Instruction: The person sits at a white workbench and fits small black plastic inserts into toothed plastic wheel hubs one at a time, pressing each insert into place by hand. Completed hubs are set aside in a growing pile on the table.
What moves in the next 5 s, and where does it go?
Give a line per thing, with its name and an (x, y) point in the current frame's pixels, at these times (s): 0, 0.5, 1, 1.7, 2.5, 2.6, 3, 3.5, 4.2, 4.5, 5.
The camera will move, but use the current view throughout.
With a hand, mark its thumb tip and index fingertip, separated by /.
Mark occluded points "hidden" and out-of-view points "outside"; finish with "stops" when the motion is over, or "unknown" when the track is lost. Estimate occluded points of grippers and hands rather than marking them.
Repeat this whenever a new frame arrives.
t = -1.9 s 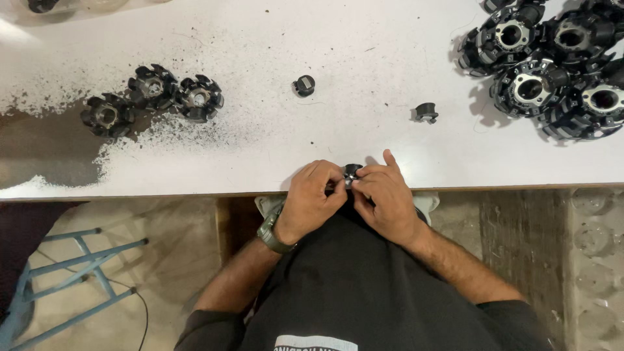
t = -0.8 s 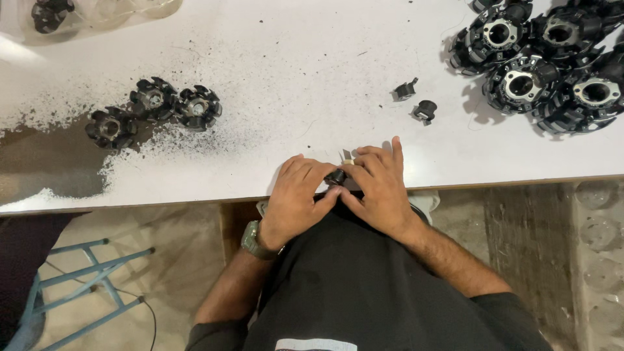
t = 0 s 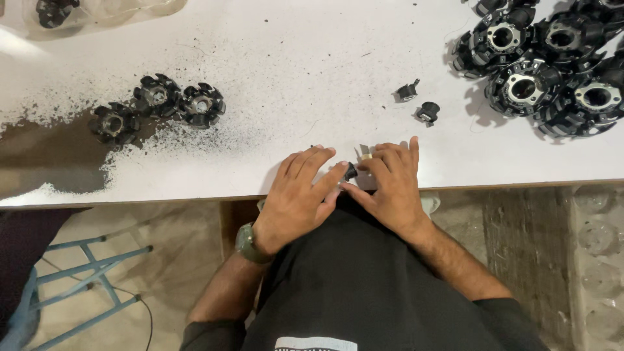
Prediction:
small black plastic insert: (349, 172) (350, 173) (345, 169) (345, 170) (344, 169) (344, 170) (343, 171) (342, 171) (341, 169) (339, 169) (337, 175)
small blade with taped handle: (366, 155) (476, 132) (361, 156) (361, 190) (358, 192) (358, 192) (360, 196) (359, 194) (362, 165) (354, 156) (350, 160)
left hand: (334, 192)/(342, 166) (338, 183)/(342, 169) (336, 184)/(335, 175) (342, 186)/(334, 173) (338, 183)/(338, 180) (337, 180)/(336, 175) (333, 181)/(332, 177) (335, 182)/(335, 177) (330, 179)/(327, 162) (324, 175)/(323, 168) (328, 184)/(329, 175)
right hand: (346, 186)/(361, 165) (437, 154)/(461, 139) (345, 183)/(355, 163) (357, 192)/(361, 183) (351, 190)/(352, 182) (351, 191)/(352, 184) (353, 191)/(354, 185) (354, 189)/(355, 185) (365, 183)/(358, 173) (345, 184)/(347, 163) (342, 189)/(343, 169)

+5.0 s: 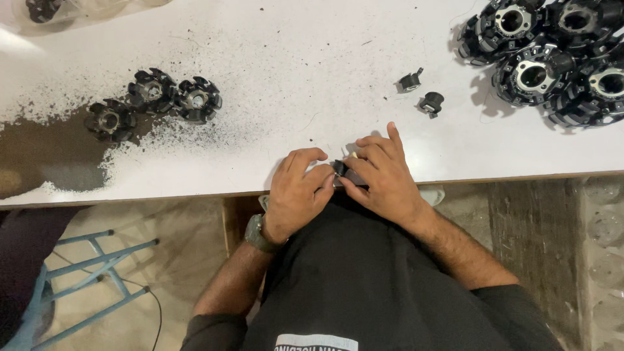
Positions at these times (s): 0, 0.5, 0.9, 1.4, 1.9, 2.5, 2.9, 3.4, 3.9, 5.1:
small black plastic insert: (338, 169) (338, 169) (343, 170) (349, 167) (385, 140) outside hidden hidden hidden hidden
small blade with taped handle: (352, 153) (352, 152) (359, 192) (403, 170) (449, 146) (454, 134) (376, 146) (364, 178) (385, 154) (357, 166)
black toothed hub with metal centre: (197, 99) (197, 99) (197, 99) (197, 99) (197, 99) (197, 99) (197, 99) (254, 117) (334, 158) (334, 158)
left hand: (329, 178)/(330, 169) (321, 175)/(317, 172) (333, 176)/(326, 176) (339, 177)/(337, 173) (373, 153)/(369, 111) (442, 13)/outside (256, 136)/(228, 102) (289, 140)/(255, 78) (357, 169)/(338, 138) (339, 160)/(336, 152)
right hand: (344, 182)/(345, 162) (344, 182)/(346, 162) (351, 190)/(352, 183) (359, 182)/(357, 178) (443, 155)/(464, 148) (450, 141)/(461, 132) (381, 152)/(384, 146) (365, 184)/(367, 178) (385, 161)/(397, 150) (352, 165)/(352, 157)

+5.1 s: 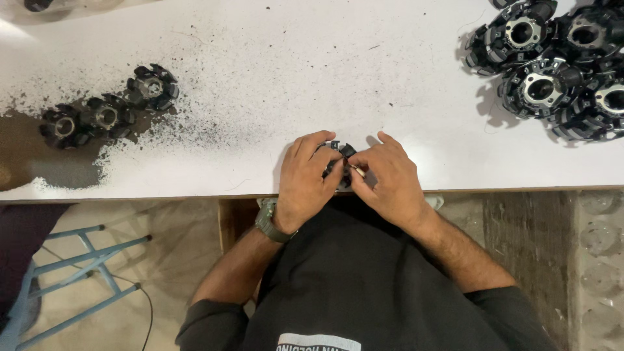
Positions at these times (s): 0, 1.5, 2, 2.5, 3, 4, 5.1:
small blade with taped handle: (358, 171) (362, 162) (364, 158) (362, 157) (360, 172) (360, 176) (432, 146)
black toothed hub with metal centre: (336, 164) (337, 163) (336, 165) (337, 166) (338, 168) (340, 168) (433, 114)
black toothed hub with metal centre: (153, 87) (153, 87) (153, 87) (153, 87) (153, 87) (153, 87) (263, 91)
left hand: (340, 164)/(337, 156) (338, 161)/(329, 147) (333, 152)/(331, 144) (333, 159)/(333, 151) (332, 160)/(330, 154) (329, 167)/(327, 163) (288, 134)/(244, 71)
right hand: (353, 169)/(354, 162) (357, 161)/(360, 155) (357, 158)/(361, 152) (356, 158)/(359, 152) (354, 171)/(356, 165) (351, 171)/(351, 165) (427, 143)/(436, 137)

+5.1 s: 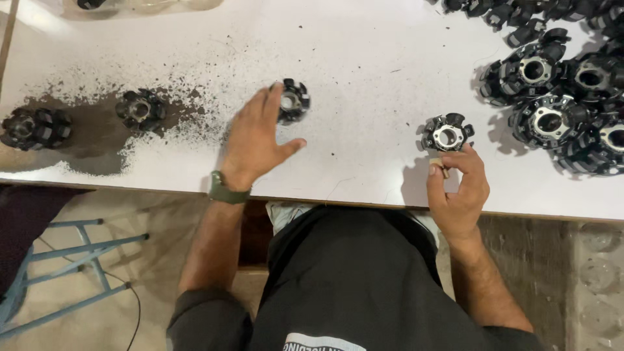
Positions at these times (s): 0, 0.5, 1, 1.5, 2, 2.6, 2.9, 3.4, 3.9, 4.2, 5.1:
small blade with taped handle: (442, 169) (439, 171) (395, 184) (387, 185) (385, 188) (382, 192) (381, 189) (379, 191) (379, 192) (387, 191) (383, 182)
black toothed hub with metal centre: (288, 101) (394, 149) (365, 182) (360, 181) (364, 179) (359, 181) (360, 181) (359, 179) (362, 179) (360, 181) (357, 183)
left hand: (303, 144)/(269, 82) (376, 171)/(414, 117) (364, 207)/(355, 168) (348, 188)/(345, 179) (367, 183)/(368, 168) (357, 184)/(358, 174) (359, 189)/(359, 181) (359, 183)/(356, 179) (360, 182)/(356, 180) (349, 172)/(343, 166) (352, 172)/(354, 164)
right hand: (436, 166)/(446, 160) (438, 170)/(446, 165) (389, 183)/(396, 176) (381, 183)/(383, 176) (380, 189)/(387, 179) (374, 190)/(380, 182) (375, 189)/(379, 181) (373, 191)/(378, 181) (374, 189)/(376, 181) (381, 187)/(386, 181) (376, 182)/(381, 176)

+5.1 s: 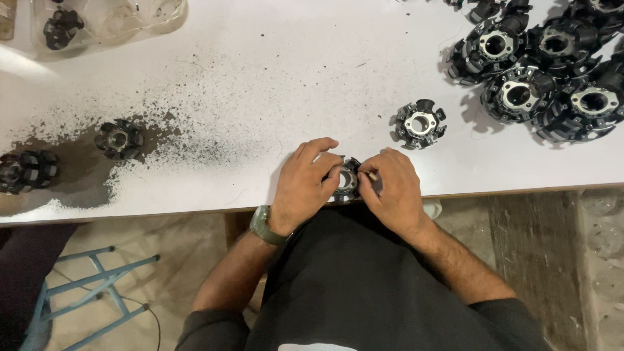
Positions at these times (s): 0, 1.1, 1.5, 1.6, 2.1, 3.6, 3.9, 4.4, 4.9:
small blade with taped handle: (369, 175) (365, 185) (365, 190) (365, 190) (423, 158) (370, 173) (364, 175) stops
black toothed hub with metal centre: (341, 180) (346, 182) (344, 182) (344, 181) (400, 155) (414, 130) stops
black toothed hub with metal centre: (119, 138) (119, 138) (119, 138) (119, 138) (120, 135) (339, 170) stops
left hand: (337, 169)/(337, 161) (334, 179)/(332, 173) (337, 182)/(333, 179) (338, 183)/(334, 179) (133, 119)/(78, 114) (340, 174)/(337, 155) (339, 174)/(337, 164) (341, 176)/(340, 168) (340, 171)/(335, 170)
right hand: (362, 176)/(365, 170) (358, 184)/(360, 176) (355, 186)/(357, 178) (356, 186)/(357, 179) (413, 154)/(418, 149) (365, 173)/(369, 165) (358, 177)/(359, 167) stops

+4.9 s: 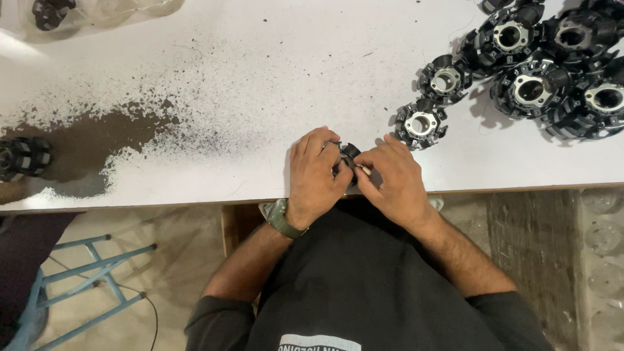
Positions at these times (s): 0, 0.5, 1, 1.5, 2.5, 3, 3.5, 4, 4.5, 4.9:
small blade with taped handle: (364, 169) (362, 169) (366, 163) (365, 165) (359, 173) (357, 173) (361, 175) (359, 182) (363, 172) (365, 150)
black toothed hub with metal centre: (340, 164) (340, 164) (339, 166) (338, 168) (339, 173) (337, 172) (338, 173) (336, 173) (369, 121) (369, 121)
stack of black toothed hubs: (21, 158) (21, 158) (21, 158) (21, 158) (21, 158) (21, 158) (21, 158) (21, 158) (21, 158) (211, 119)
left hand: (342, 164)/(337, 163) (341, 164)/(337, 162) (340, 167)/(330, 152) (329, 163)/(330, 150) (330, 163)/(328, 154) (328, 165)/(326, 159) (326, 171)/(327, 159) (327, 173)/(328, 165) (170, 51)/(111, 25) (243, 132)/(161, 83)
right hand: (358, 169)/(360, 161) (357, 170)/(356, 161) (360, 162)/(364, 157) (359, 164)/(363, 159) (351, 173)/(353, 164) (349, 173)/(350, 162) (353, 174)/(355, 166) (349, 174)/(349, 168) (357, 173)/(360, 168) (367, 155)/(367, 149)

